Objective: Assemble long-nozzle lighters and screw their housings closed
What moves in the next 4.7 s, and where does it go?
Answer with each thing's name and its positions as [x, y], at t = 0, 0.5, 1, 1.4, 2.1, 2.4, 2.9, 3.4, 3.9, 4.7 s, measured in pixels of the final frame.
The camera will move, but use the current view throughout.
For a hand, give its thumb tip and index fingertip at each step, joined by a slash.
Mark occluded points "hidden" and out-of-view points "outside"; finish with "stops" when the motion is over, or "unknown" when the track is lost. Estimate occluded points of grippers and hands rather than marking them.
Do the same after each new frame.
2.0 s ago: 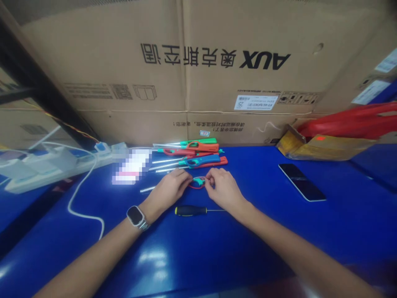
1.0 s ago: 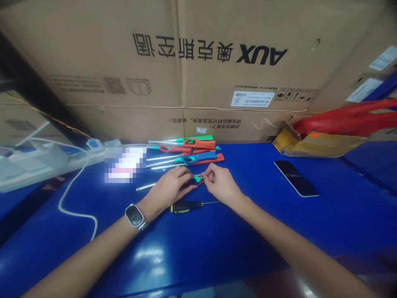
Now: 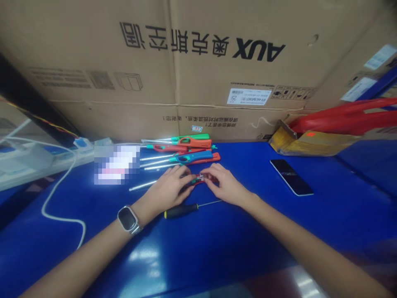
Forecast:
left hand: [193, 186]/[197, 181] [194, 186]/[198, 181] [193, 187]/[199, 179] [192, 189]/[196, 173] [183, 158]/[185, 156] [179, 163]/[182, 156] [170, 170]/[172, 169] [169, 180]/[178, 179] [169, 178]/[177, 171] [177, 153]/[177, 155]
right hand: [207, 180]/[200, 176] [205, 178]/[205, 180] [209, 182]/[206, 185] [213, 179]/[210, 179] [215, 158]/[210, 154] [204, 161]/[201, 154] [208, 164]/[202, 160] [196, 183]/[193, 178] [201, 177]/[198, 173] [187, 152]/[186, 155]

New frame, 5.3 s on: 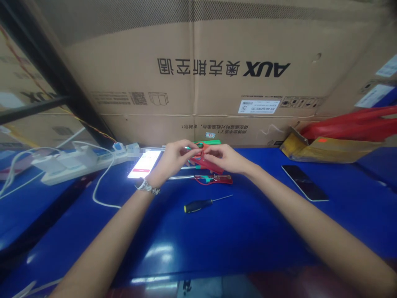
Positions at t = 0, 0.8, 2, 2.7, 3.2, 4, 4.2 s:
red lighter housing cover: [207, 161] [212, 169] [207, 178] [209, 179] [209, 178] [211, 178] [208, 177]
left hand: [201, 151]/[199, 152] [195, 163]/[195, 169] [187, 177]/[192, 176] [203, 185]/[201, 177] [202, 182]/[202, 177] [197, 176]/[199, 180] [195, 176]/[199, 179]
right hand: [203, 156]/[201, 160] [214, 176]/[210, 166] [210, 183]/[209, 177] [212, 184]/[213, 176] [209, 184]/[209, 176] [207, 180]/[205, 176] [205, 177]/[203, 177]

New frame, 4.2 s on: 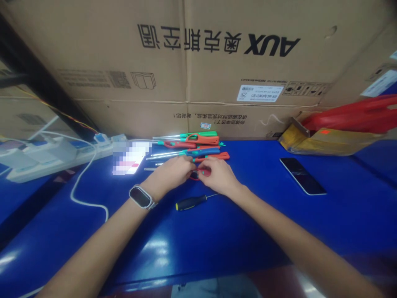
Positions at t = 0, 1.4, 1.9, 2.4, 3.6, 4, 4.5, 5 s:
red lighter housing cover: [202, 172] [195, 172] [194, 172] [199, 173] [207, 166] [211, 161] [213, 171] [212, 168]
left hand: [189, 171]/[193, 174] [188, 169]/[189, 172] [189, 179]/[191, 169] [187, 173]/[191, 171] [188, 176]/[194, 162] [196, 174]/[198, 170] stops
right hand: [199, 172]/[198, 172] [198, 171]/[197, 171] [197, 171]/[199, 172] [193, 179]/[199, 174] [203, 171]/[198, 162] [207, 168]/[207, 155] [208, 174]/[212, 176] [210, 172]/[212, 174]

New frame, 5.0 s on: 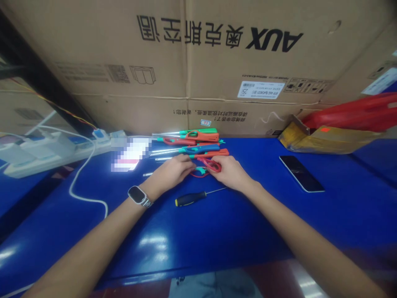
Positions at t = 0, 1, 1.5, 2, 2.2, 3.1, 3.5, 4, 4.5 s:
red lighter housing cover: [212, 165] [211, 161] [211, 162] [209, 166] [211, 166] [211, 169] [212, 170] [207, 156] [200, 166]
left hand: [194, 168]/[197, 169] [197, 174]/[193, 170] [191, 178]/[195, 176] [193, 177]/[196, 173] [197, 179]/[195, 173] [200, 178]/[203, 172] [200, 177]/[203, 170] [197, 180]/[197, 164] [181, 172]/[183, 172]
right hand: [210, 169]/[211, 171] [211, 167]/[215, 170] [211, 168]/[215, 170] [212, 169]/[210, 173] [214, 169]/[211, 173] [217, 172]/[212, 176] [208, 173]/[206, 171] [202, 161]/[205, 157] [196, 175]/[192, 163]

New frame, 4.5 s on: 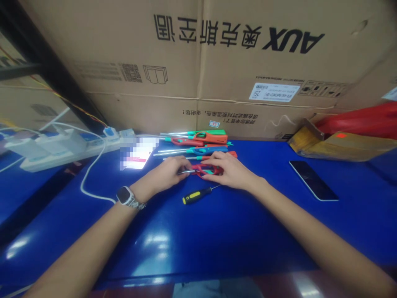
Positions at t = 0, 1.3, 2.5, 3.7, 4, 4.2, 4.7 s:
red long-nozzle lighter body: [207, 173] [209, 174] [207, 169] [204, 161] [196, 166] [181, 176] [146, 185]
red lighter housing cover: [209, 168] [213, 173] [211, 168] [207, 161] [200, 171] [184, 183] [139, 195]
left hand: [189, 173]/[191, 173] [203, 179]/[203, 171] [200, 168]/[198, 166] [190, 143]/[183, 143] [190, 130]/[198, 143] [179, 128]/[174, 148] [178, 150]/[173, 164]
right hand: [204, 177]/[201, 165] [213, 180]/[211, 171] [213, 174]/[215, 170] [211, 171]/[208, 165] [199, 171]/[195, 168] [184, 173]/[183, 177] [205, 157]/[203, 163]

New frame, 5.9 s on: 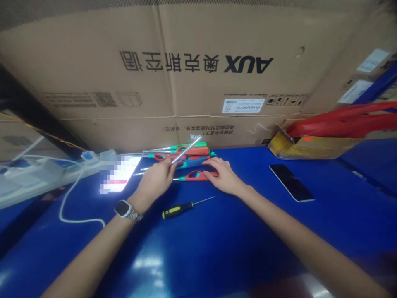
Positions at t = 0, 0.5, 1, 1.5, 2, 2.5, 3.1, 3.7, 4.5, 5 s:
red long-nozzle lighter body: [166, 167] [158, 177] [144, 174] [142, 172] [139, 169] [144, 170] [151, 175] [162, 182] [172, 183] [173, 181]
orange long-nozzle lighters with green collars: [191, 151] [191, 151] [189, 152] [194, 135] [194, 153] [188, 162] stops
small green nozzle collar: hidden hidden hidden hidden hidden hidden [180, 146] [202, 158] [174, 180] [175, 177]
left hand: [175, 164]/[171, 171] [166, 176]/[163, 182] [152, 171]/[146, 180] [151, 169]/[143, 179] [148, 166]/[140, 175] [151, 168]/[145, 177] [157, 174]/[154, 182] [169, 181]/[164, 188] [177, 189]/[175, 163] [186, 189]/[183, 162]
right hand: [205, 171]/[202, 165] [188, 156]/[182, 150] [187, 161]/[184, 149] [198, 147]/[195, 139] [196, 161]/[191, 150] [184, 147]/[182, 150] [179, 151]/[180, 148] [200, 155]/[202, 157] [169, 179]/[176, 178] [175, 171]/[182, 172]

